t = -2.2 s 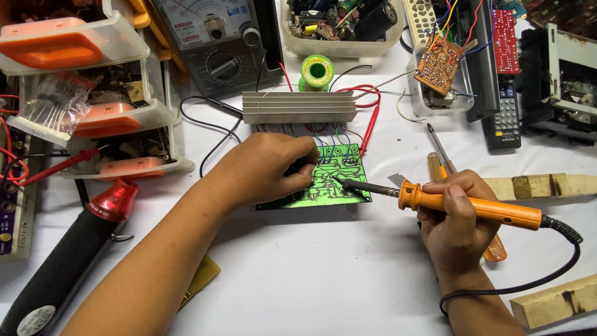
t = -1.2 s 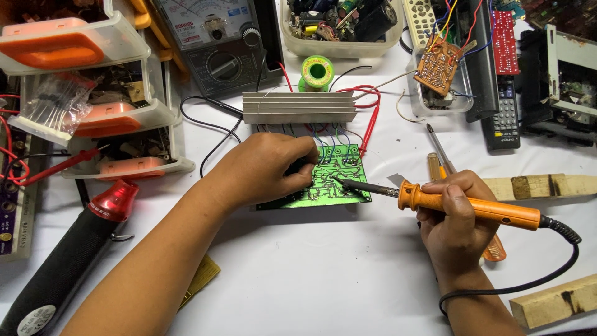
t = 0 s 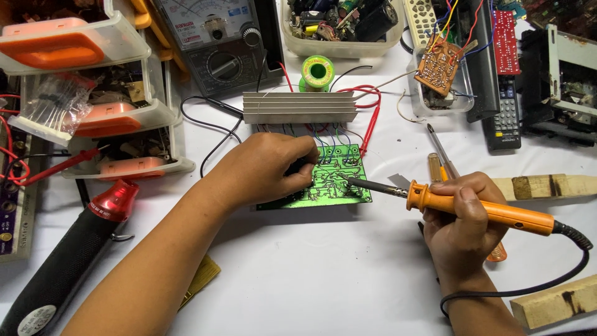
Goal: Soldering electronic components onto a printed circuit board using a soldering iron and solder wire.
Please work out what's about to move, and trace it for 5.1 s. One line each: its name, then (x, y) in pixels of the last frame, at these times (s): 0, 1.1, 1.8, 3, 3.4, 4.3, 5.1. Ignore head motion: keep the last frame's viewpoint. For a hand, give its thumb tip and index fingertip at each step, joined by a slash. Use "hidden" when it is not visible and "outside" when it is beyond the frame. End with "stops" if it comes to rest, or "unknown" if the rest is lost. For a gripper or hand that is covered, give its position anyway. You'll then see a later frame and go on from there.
left hand: (304, 168)/(310, 165) (321, 160)/(319, 162) (306, 173)/(302, 175) (302, 180)/(303, 181) (304, 180)/(303, 181) (299, 179)/(303, 180) (295, 181)/(299, 180)
right hand: (465, 192)/(439, 197) (470, 192)/(446, 199) (469, 191)/(447, 200) (457, 181)/(436, 194) stops

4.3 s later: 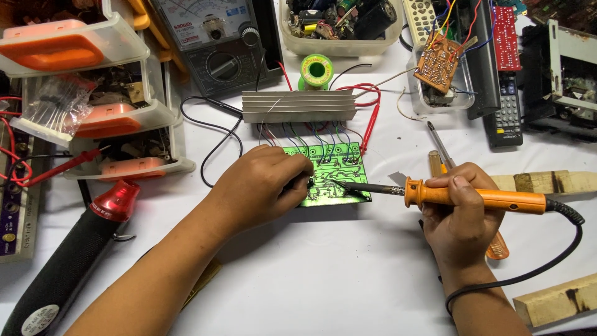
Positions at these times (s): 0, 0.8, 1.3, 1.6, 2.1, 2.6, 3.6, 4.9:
orange soldering iron: (449, 196) (450, 197) (470, 203) (465, 202) (459, 199) stops
left hand: (299, 177)/(302, 179) (295, 179)/(299, 178) (307, 182)/(309, 181) (311, 181)/(313, 182) (312, 182)/(314, 184) (312, 182)/(313, 184) (313, 182)/(313, 185) (313, 177)/(314, 174)
right hand: (459, 180)/(436, 191) (458, 181)/(437, 192) (482, 192)/(457, 200) (474, 189)/(449, 198) (467, 185)/(447, 198) stops

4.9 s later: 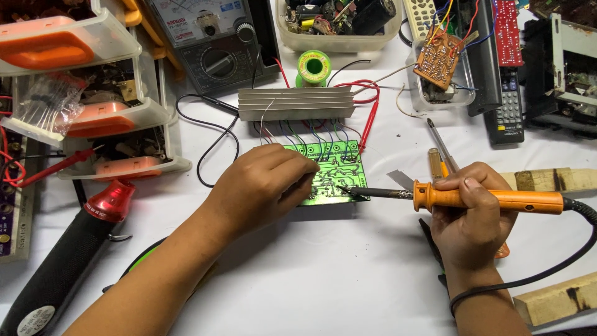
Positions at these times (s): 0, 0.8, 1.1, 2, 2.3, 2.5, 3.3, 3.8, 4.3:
orange soldering iron: (457, 198) (457, 198) (467, 199) (474, 206) (476, 194) (479, 192) (457, 177) (452, 176) (451, 175)
left hand: (310, 176)/(311, 174) (310, 172)/(312, 170) (311, 175)/(313, 170) (312, 182)/(312, 185) stops
right hand: (468, 186)/(446, 194) (466, 186)/(445, 197) (479, 186)/(452, 195) (488, 196)/(465, 199) (487, 180)/(463, 192) (491, 178)/(468, 188) (468, 160)/(455, 173) (461, 159)/(450, 173) (461, 159)/(450, 174)

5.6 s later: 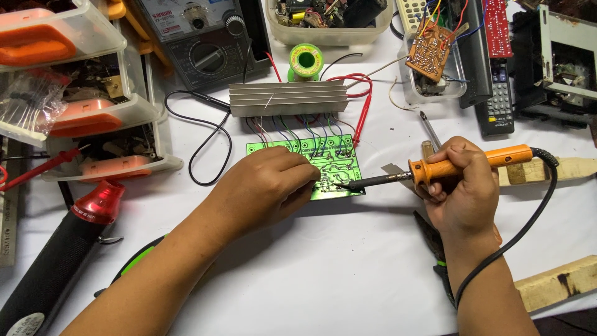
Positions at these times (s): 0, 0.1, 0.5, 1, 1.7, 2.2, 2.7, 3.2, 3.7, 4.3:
orange soldering iron: (445, 168) (445, 168) (446, 168) (446, 168) (445, 168) (445, 168) (445, 169) (456, 166) (504, 172) (461, 168)
thin strand of solder wire: (262, 134) (262, 134) (262, 134) (263, 135) (258, 133) (253, 125) (253, 122) (252, 118) (246, 123) (245, 122)
left hand: (306, 177)/(305, 184) (307, 179)/(305, 183) (307, 180)/(304, 183) (309, 180)/(308, 183) (307, 176)/(306, 176) (295, 167)/(310, 159) (295, 156)/(310, 153) (298, 154)/(307, 153) (289, 153)/(287, 155) (285, 159)/(285, 160)
right hand: (455, 152)/(442, 167) (455, 151)/(443, 167) (455, 151)/(444, 166) (455, 151)/(442, 166) (455, 152)/(443, 167) (455, 150)/(442, 167) (455, 151)/(442, 166) (468, 152)/(454, 162) (532, 157)/(501, 170) (476, 153)/(447, 165)

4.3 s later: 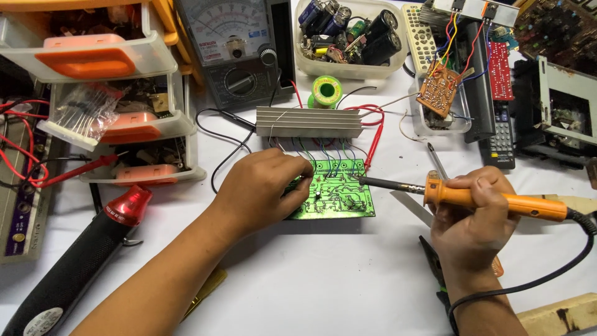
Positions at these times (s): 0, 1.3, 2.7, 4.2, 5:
orange soldering iron: (467, 198) (474, 194) (431, 190) (433, 190) (436, 192)
right hand: (481, 185)/(454, 194) (483, 185)/(468, 192) (440, 176)/(426, 187) (442, 176)/(429, 186) (445, 176)/(430, 190)

